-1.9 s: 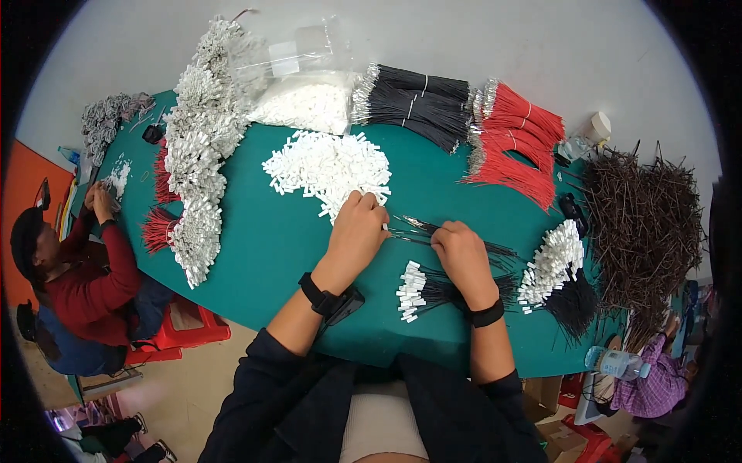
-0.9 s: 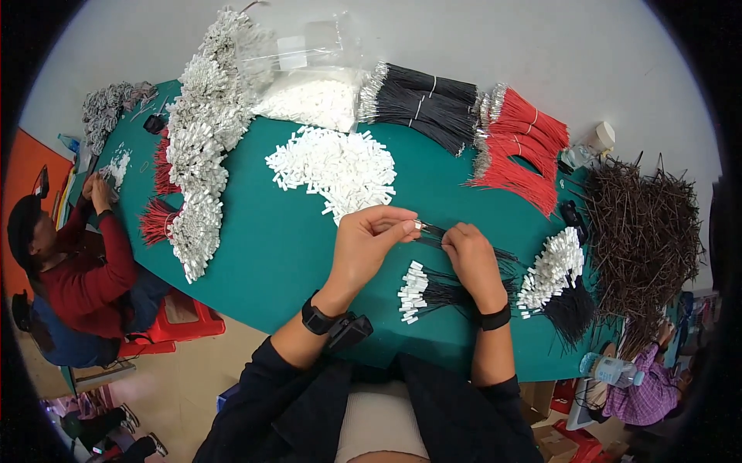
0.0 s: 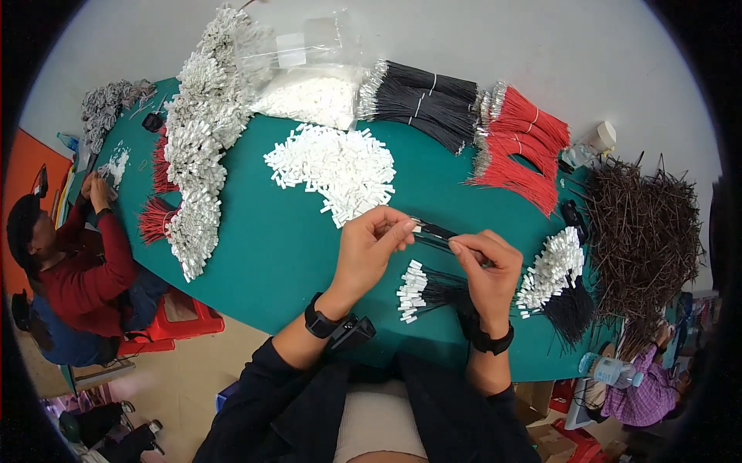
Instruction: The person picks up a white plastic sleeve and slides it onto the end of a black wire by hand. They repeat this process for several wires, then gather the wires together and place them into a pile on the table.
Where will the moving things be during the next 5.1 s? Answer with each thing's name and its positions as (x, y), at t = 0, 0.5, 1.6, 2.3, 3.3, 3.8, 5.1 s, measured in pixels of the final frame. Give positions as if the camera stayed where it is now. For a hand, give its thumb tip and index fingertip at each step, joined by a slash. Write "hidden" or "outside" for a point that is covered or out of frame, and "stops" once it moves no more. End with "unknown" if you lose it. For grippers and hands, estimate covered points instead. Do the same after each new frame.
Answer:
white plastic sleeve: (416, 229) (419, 234) hidden (421, 241) (426, 248) (433, 253) hidden
thin black wire: (466, 247) (463, 250) (464, 253) (463, 255) (462, 258) (464, 262) hidden
right hand: (453, 244)/(455, 239) (451, 246)/(452, 241) (452, 250)/(454, 244) (450, 251)/(451, 244) (446, 253)/(446, 248) (446, 254)/(446, 249) (455, 272)/(457, 267)

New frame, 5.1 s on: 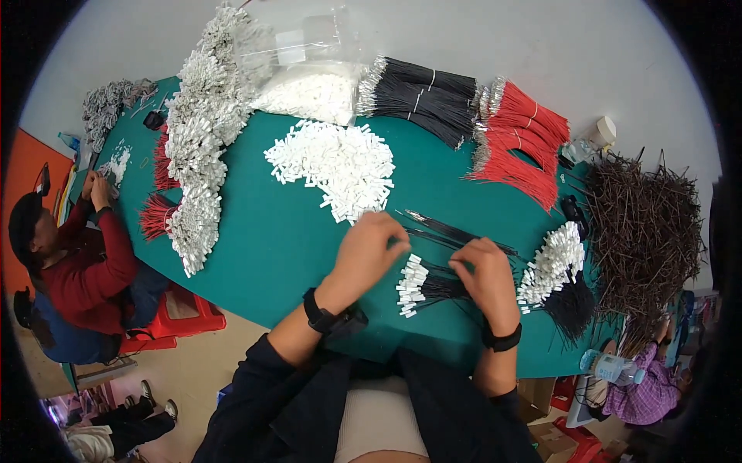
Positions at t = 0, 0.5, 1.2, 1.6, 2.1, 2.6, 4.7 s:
white plastic sleeve: hidden hidden (398, 220) (416, 225) (415, 222) (421, 226) (419, 237)
thin black wire: hidden hidden hidden (472, 229) (476, 241) (471, 248) (470, 253)
left hand: (404, 250)/(404, 243) (382, 210)/(387, 197) (405, 225)/(402, 217) (408, 215)/(411, 217) (410, 216)/(416, 213) (417, 232)/(431, 217) (417, 242)/(419, 229)
right hand: (454, 267)/(457, 262) (440, 243)/(443, 240) (445, 243)/(447, 239) (471, 228)/(467, 220) (460, 239)/(463, 232) (455, 245)/(459, 237) (452, 246)/(457, 246)

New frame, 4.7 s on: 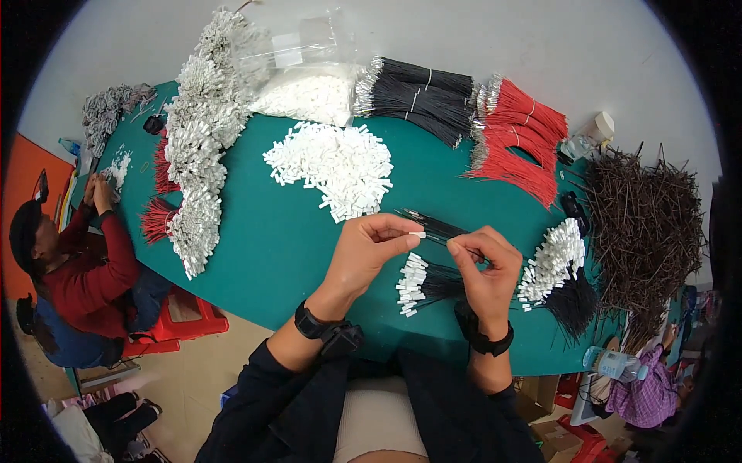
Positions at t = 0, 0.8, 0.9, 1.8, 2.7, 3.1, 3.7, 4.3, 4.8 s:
white plastic sleeve: (417, 235) (417, 240) (419, 241) (422, 243) (433, 249) (421, 246) hidden hidden hidden
white plastic sleeve: hidden hidden hidden hidden hidden hidden hidden (400, 180) (418, 222)
left hand: (415, 240)/(418, 227) (416, 245)/(415, 237) (417, 246)/(416, 238) (420, 246)/(418, 240) (429, 254)/(429, 249) (420, 249)/(417, 247) (389, 190)/(388, 181) (396, 187)/(396, 182) (410, 214)/(415, 213)
right hand: (451, 243)/(456, 243) (445, 250)/(449, 245) (447, 249)/(450, 245) (445, 252)/(446, 246) (444, 250)/(444, 245) (462, 260)/(463, 257) (450, 241)/(452, 230) (451, 233)/(454, 230) (458, 237)/(458, 228)

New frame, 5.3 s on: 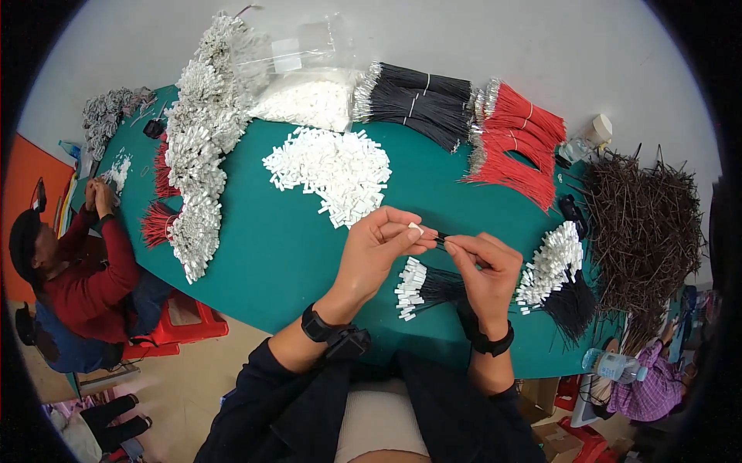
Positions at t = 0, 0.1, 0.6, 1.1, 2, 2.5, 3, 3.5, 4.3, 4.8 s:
white plastic sleeve: (415, 228) (415, 228) (418, 234) (423, 232) (425, 240) (427, 245) (431, 250) hidden hidden hidden
white plastic sleeve: hidden hidden hidden hidden hidden hidden hidden hidden (399, 211) (419, 226)
thin black wire: hidden hidden hidden hidden hidden hidden hidden hidden (460, 237) (473, 249)
left hand: (414, 226)/(417, 222) (414, 226)/(417, 223) (408, 224)/(413, 224) (415, 232)/(419, 222) (415, 236)/(421, 237) (419, 244)/(422, 242) (422, 249)/(425, 247) (404, 248)/(401, 240) (392, 201)/(397, 199) (417, 234)/(425, 215)
right hand: (450, 246)/(451, 238) (449, 245)/(453, 239) (451, 244)/(454, 240) (455, 246)/(457, 240) (455, 254)/(459, 247) (452, 257)/(455, 249) (447, 256)/(449, 250) (447, 267)/(450, 260) (451, 231)/(452, 231) (455, 242)/(459, 235)

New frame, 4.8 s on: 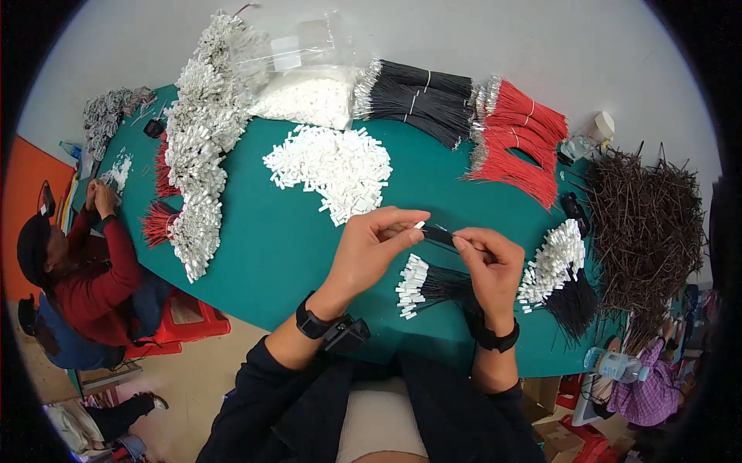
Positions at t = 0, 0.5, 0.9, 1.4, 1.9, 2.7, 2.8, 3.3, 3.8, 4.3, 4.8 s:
white plastic sleeve: (420, 225) (424, 233) (425, 236) (427, 237) (427, 239) (431, 246) (430, 247) (433, 251) (427, 269) hidden hidden
thin black wire: (474, 248) (473, 252) (472, 252) (472, 253) (471, 255) (468, 259) (468, 260) (465, 262) (461, 277) hidden hidden
left hand: (418, 232)/(426, 214) (420, 242)/(426, 225) (420, 239)/(425, 230) (419, 238)/(426, 228) (418, 238)/(423, 229) (424, 245)/(428, 242) (424, 246)/(426, 243) (426, 248)/(429, 245) (423, 261)/(423, 254) (378, 202)/(375, 194) (398, 206)/(396, 204)
right hand: (456, 240)/(460, 233) (453, 245)/(457, 239) (455, 246)/(458, 240) (458, 247)/(463, 242) (456, 251)/(461, 244) (450, 257)/(454, 249) (451, 256)/(454, 248) (448, 257)/(449, 251) (445, 273)/(447, 266) (438, 241)/(441, 233) (440, 239)/(443, 236)

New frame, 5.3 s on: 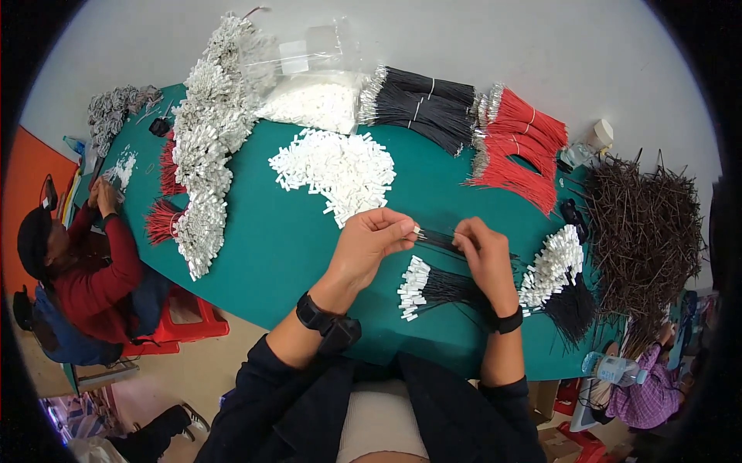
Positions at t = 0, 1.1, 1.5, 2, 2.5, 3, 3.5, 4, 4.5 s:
white plastic sleeve: (416, 229) (427, 240) (426, 240) (430, 246) (431, 249) (431, 250) (433, 251) (431, 265) hidden
thin black wire: (467, 240) (471, 255) (469, 255) (467, 259) (469, 261) (466, 263) (468, 266) (464, 274) hidden
left hand: (408, 221)/(410, 224) (417, 234)/(418, 235) (417, 234)/(418, 235) (421, 241)/(421, 240) (422, 249)/(425, 245) (424, 251)/(424, 250) (425, 248)/(425, 247) (426, 258)/(423, 259) (379, 203)/(384, 195)
right hand: (458, 237)/(459, 235) (458, 250)/(459, 246) (456, 250)/(457, 246) (453, 252)/(454, 248) (453, 257)/(454, 251) (450, 257)/(451, 253) (450, 254)/(450, 251) (445, 270)/(447, 263) (445, 251)/(449, 242)

